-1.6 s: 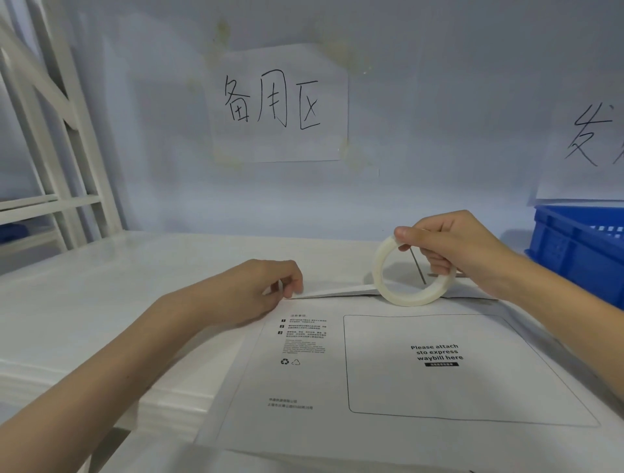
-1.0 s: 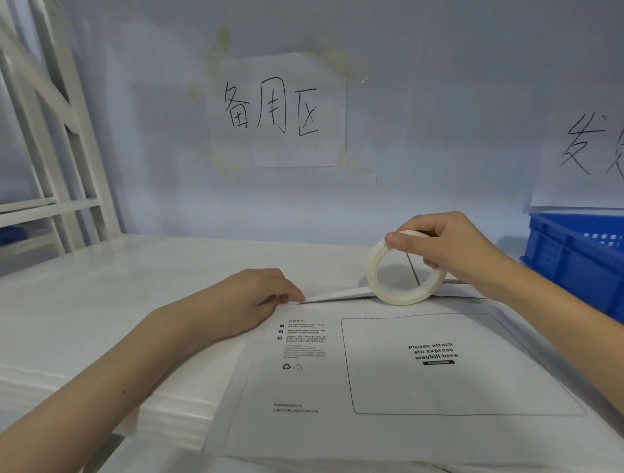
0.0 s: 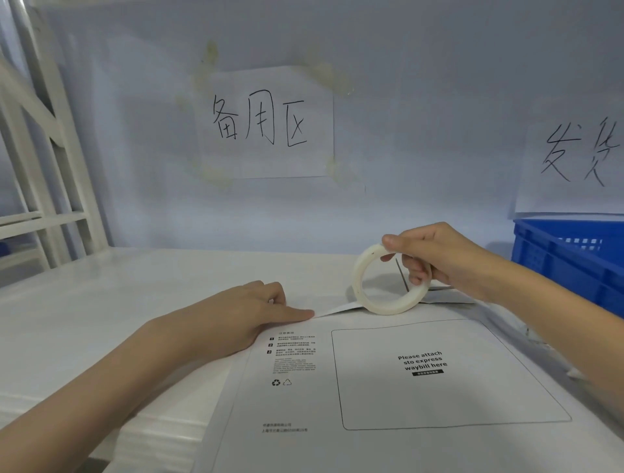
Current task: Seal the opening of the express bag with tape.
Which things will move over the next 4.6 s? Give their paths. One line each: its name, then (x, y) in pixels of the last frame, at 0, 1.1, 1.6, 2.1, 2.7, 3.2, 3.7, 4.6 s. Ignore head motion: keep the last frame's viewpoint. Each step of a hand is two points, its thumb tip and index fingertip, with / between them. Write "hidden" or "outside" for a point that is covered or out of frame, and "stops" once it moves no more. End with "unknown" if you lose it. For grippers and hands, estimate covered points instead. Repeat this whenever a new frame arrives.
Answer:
white tape roll: (391, 279) (441, 274) (454, 274) (454, 284) (458, 290) (486, 292) (499, 291) (503, 291)
white express mailer bag: (400, 376) (401, 374) (401, 371) (361, 378) (348, 375) stops
left hand: (279, 312)/(322, 304) (281, 310)/(320, 300) (285, 309)/(326, 301) (274, 341)/(299, 313) (264, 340)/(289, 314) (263, 339)/(288, 314) (306, 323)/(277, 334) (338, 336)/(347, 303)
right hand: (381, 240)/(382, 264) (402, 261)/(424, 271) (411, 268)/(437, 274) (408, 278)/(439, 277) (433, 251)/(483, 268) (439, 268)/(485, 275) (441, 285)/(481, 289) (447, 290)/(478, 288)

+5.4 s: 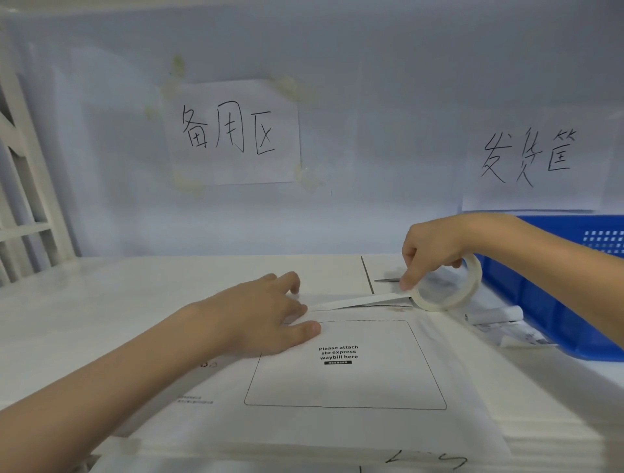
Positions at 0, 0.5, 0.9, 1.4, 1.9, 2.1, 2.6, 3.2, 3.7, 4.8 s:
white tape roll: (444, 280) (454, 281) (430, 278) (395, 277) (396, 280) (403, 279) (426, 283) (427, 282) (425, 282) (437, 286)
white express mailer bag: (310, 358) (313, 357) (291, 355) (259, 353) stops
left hand: (321, 324)/(298, 327) (392, 319)/(367, 306) (367, 323)/(366, 291) (334, 322)/(338, 289) (334, 323)/(339, 297) (335, 323)/(339, 299) (335, 324)/(339, 300) (355, 309)/(335, 311) (371, 316)/(375, 305) (374, 315)/(377, 302)
right hand: (402, 290)/(425, 276) (407, 291)/(428, 278) (383, 282)/(409, 271) (373, 253)/(410, 265) (359, 263)/(392, 268) (363, 267)/(396, 270) (382, 277)/(413, 278) (384, 276)/(412, 278) (375, 280)/(405, 282) (397, 259)/(431, 274)

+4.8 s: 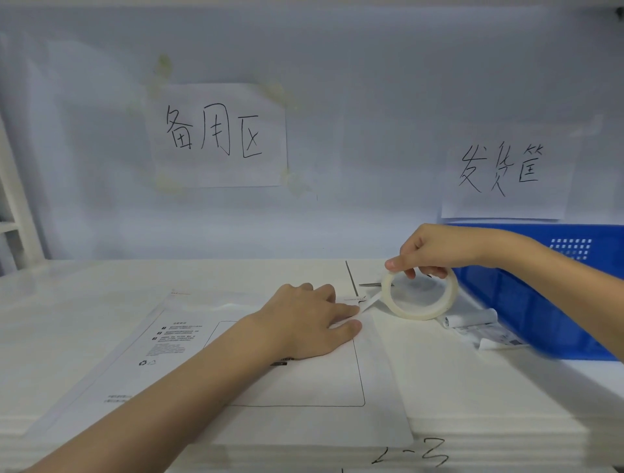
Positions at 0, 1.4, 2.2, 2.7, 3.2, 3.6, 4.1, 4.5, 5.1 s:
black-handled scissors: (395, 284) (395, 284) (395, 284) (406, 282) (415, 281) (421, 280) (444, 207) (508, 279) (475, 371)
left hand: (359, 318)/(362, 305) (356, 316)/(363, 305) (382, 272)/(390, 272) (384, 267)/(393, 267) (386, 269)/(395, 269) stops
right hand: (382, 264)/(413, 279) (414, 269)/(422, 271) (414, 271)/(421, 271) (429, 264)/(430, 272) (431, 280)/(432, 282) (422, 285)/(429, 286) (472, 198)/(456, 208) (539, 285)/(521, 283) (470, 374)/(544, 395)

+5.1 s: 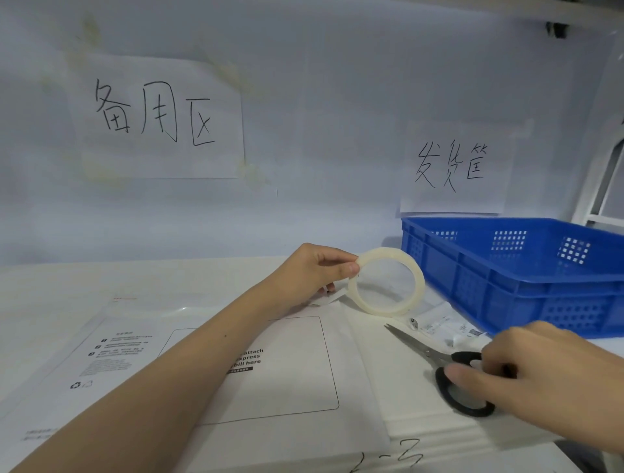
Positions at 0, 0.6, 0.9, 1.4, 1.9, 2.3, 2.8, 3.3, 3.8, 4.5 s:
black-handled scissors: (444, 363) (440, 373) (436, 339) (368, 321) (361, 325) (357, 317) (348, 313) (350, 315) (358, 309) (358, 310)
right hand: (445, 370)/(509, 382) (458, 405)/(488, 395) (443, 362)/(482, 373) (361, 331)/(411, 365) (353, 332)/(397, 369) (346, 325)/(398, 359) (338, 320)/(387, 353) (340, 323)/(383, 353) (337, 307)/(373, 349) (341, 304)/(366, 345)

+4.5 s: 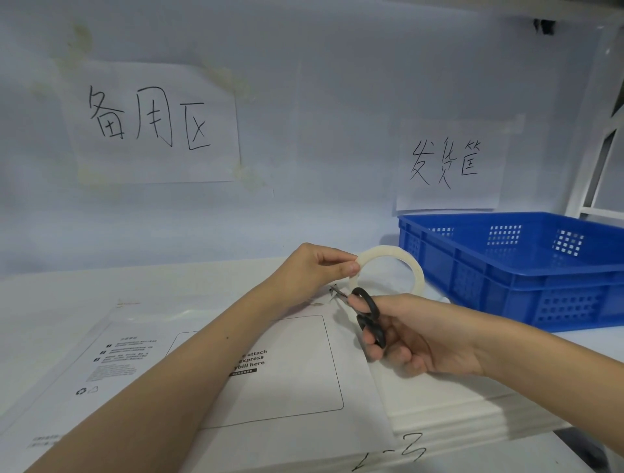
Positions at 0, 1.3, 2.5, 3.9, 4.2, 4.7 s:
black-handled scissors: (358, 308) (367, 309) (370, 305) (378, 313) (377, 310) (394, 316)
right hand: (341, 302)/(367, 343) (353, 306)/(380, 334) (357, 295)/(385, 334) (364, 309)/(390, 343) (368, 296)/(393, 352) (393, 301)/(422, 378)

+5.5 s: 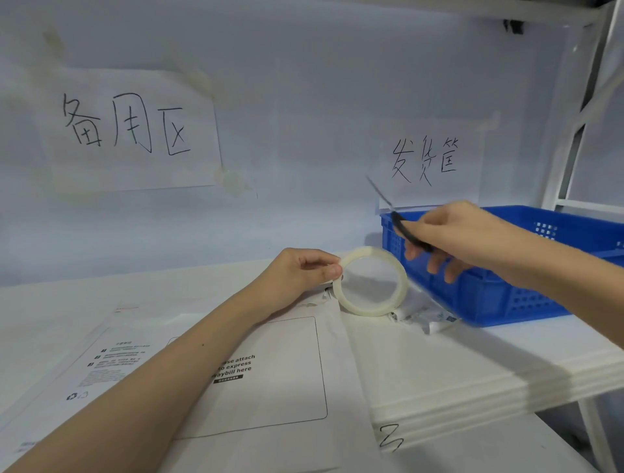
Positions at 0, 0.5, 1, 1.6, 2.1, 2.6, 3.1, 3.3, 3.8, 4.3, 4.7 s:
white tape roll: (371, 281) (367, 280) (368, 284) (370, 283) (371, 286) (369, 279) (353, 257) (350, 258) (346, 269) (347, 270) (343, 278)
white express mailer bag: (196, 377) (196, 377) (196, 377) (197, 378) (189, 385) (147, 398) (141, 399) stops
black-handled scissors: (396, 216) (367, 266) (367, 279) (367, 279) (367, 279) (367, 279) hidden hidden hidden hidden hidden
left hand: (337, 269)/(345, 267) (331, 274)/(340, 271) (335, 268)/(340, 274) (318, 266)/(326, 264) (310, 277)/(318, 282) (271, 278)/(280, 280) (280, 305)/(282, 298) (287, 314)/(282, 310) (283, 291)/(280, 303) (288, 308)/(279, 294) (304, 305)/(283, 294)
right hand: (394, 222)/(411, 258) (361, 267)/(386, 269) (330, 245)/(360, 269) (356, 238)/(374, 264) (321, 284)/(350, 279) (329, 288)/(334, 290) (324, 234)/(336, 234) (323, 242)/(338, 246) (319, 258)/(326, 256) (320, 259)/(324, 255) (313, 272)/(310, 261)

